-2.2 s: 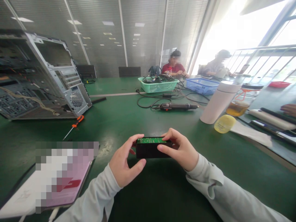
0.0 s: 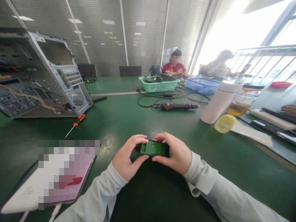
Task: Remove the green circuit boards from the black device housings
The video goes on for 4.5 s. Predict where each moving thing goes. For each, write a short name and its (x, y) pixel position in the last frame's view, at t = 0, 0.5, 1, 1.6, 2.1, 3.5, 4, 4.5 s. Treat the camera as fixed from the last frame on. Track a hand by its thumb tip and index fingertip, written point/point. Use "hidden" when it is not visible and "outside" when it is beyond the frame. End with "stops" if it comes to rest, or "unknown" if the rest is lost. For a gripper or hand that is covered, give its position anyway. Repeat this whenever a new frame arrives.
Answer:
black device housing: (154, 150) (155, 147) (156, 153) (155, 155) (153, 155) (158, 152) (157, 157) (160, 165)
green circuit board with small screen: (153, 148) (153, 146) hidden hidden hidden (157, 150) (154, 149) (145, 141)
left hand: (145, 153)/(146, 143) (145, 151)/(143, 139) (148, 160)/(144, 135) (146, 162)/(145, 136) (146, 161)/(145, 137) (147, 153)/(147, 145) (146, 149)/(144, 145) (133, 135)/(136, 134)
right hand: (152, 158)/(155, 140) (154, 155)/(157, 147) (157, 143)/(162, 150) (153, 143)/(149, 152) (153, 143)/(153, 150) (160, 156)/(160, 146) (157, 162)/(155, 139) (156, 149)/(155, 140)

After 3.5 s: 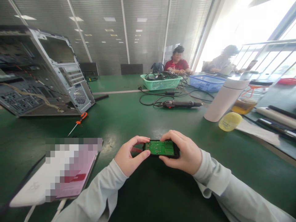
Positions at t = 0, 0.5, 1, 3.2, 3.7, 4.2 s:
black device housing: (161, 150) (160, 155) (163, 163) hidden (269, 158) (269, 158)
green circuit board with small screen: (160, 148) (157, 147) (147, 139) (135, 137) (144, 147) (147, 152)
left hand: (149, 151)/(149, 143) (148, 147)/(146, 143) (135, 133)/(138, 132) (129, 138)/(143, 137) (135, 140)/(141, 149) (136, 133)/(143, 148)
right hand: (162, 154)/(163, 144) (159, 160)/(158, 137) (159, 146)/(157, 138) unknown

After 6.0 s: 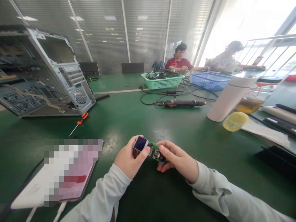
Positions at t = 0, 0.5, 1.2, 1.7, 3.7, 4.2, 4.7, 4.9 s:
black device housing: (277, 162) (277, 162) (277, 162) (277, 162) (277, 162) (253, 156) (241, 154) (177, 152)
green circuit board with small screen: (149, 149) (150, 149) (155, 154) (157, 160) hidden hidden (240, 148) (176, 148)
left hand: (148, 147)/(144, 139) (149, 148)/(144, 136) (151, 154)/(147, 135) (151, 161)/(152, 138) (139, 143)/(142, 138) (140, 144)/(142, 138) (141, 146)/(143, 139) (139, 141)/(142, 137)
right hand: (155, 145)/(155, 148) (158, 147)/(156, 147) (157, 144)/(153, 154) (154, 148)/(147, 161) unknown

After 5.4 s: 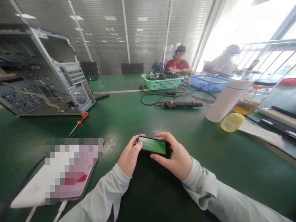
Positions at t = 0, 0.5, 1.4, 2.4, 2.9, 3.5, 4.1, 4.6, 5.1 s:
black device housing: (154, 148) (154, 148) (156, 158) (154, 148) (158, 147) (162, 154) (161, 154) (162, 156) (160, 164)
green circuit board with small screen: (153, 145) (151, 145) hidden (152, 144) (156, 144) (160, 147) (158, 146) (159, 147) (155, 150)
left hand: (142, 142)/(145, 137) (139, 141)/(143, 136) (138, 136)/(142, 152) (146, 142)/(146, 136) (149, 146)/(149, 139) (153, 153)/(151, 144) (149, 148)/(147, 145) (152, 148)/(147, 145) (146, 143)/(144, 146)
right hand: (154, 155)/(157, 138) (154, 154)/(154, 146) (157, 146)/(155, 158) (157, 151)/(155, 139) (154, 151)/(156, 138) (158, 153)/(159, 141) (157, 149)/(160, 142) (158, 149)/(159, 142) (158, 148)/(160, 148)

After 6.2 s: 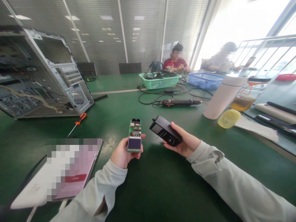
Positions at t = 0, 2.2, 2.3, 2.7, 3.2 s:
black device housing: (166, 131) (276, 159) stops
green circuit board with small screen: (135, 136) (147, 146) (147, 146) (148, 147) (150, 146)
left hand: (131, 134)/(144, 138) (143, 141)/(146, 153) unknown
right hand: (166, 124)/(162, 132) (170, 134)/(165, 126) (157, 133)/(152, 126) (150, 146)/(146, 140) (152, 155)/(151, 141)

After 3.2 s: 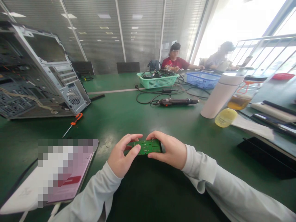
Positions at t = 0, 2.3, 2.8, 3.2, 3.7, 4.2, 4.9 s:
black device housing: (268, 157) (268, 157) (216, 153) (181, 150) (144, 146) (146, 144) (151, 152)
left hand: (139, 144)/(143, 137) (130, 135)/(140, 136) (130, 136)/(140, 138) (132, 137)/(141, 139) (129, 133)/(137, 133) (132, 137)/(137, 135) (132, 138)/(130, 160)

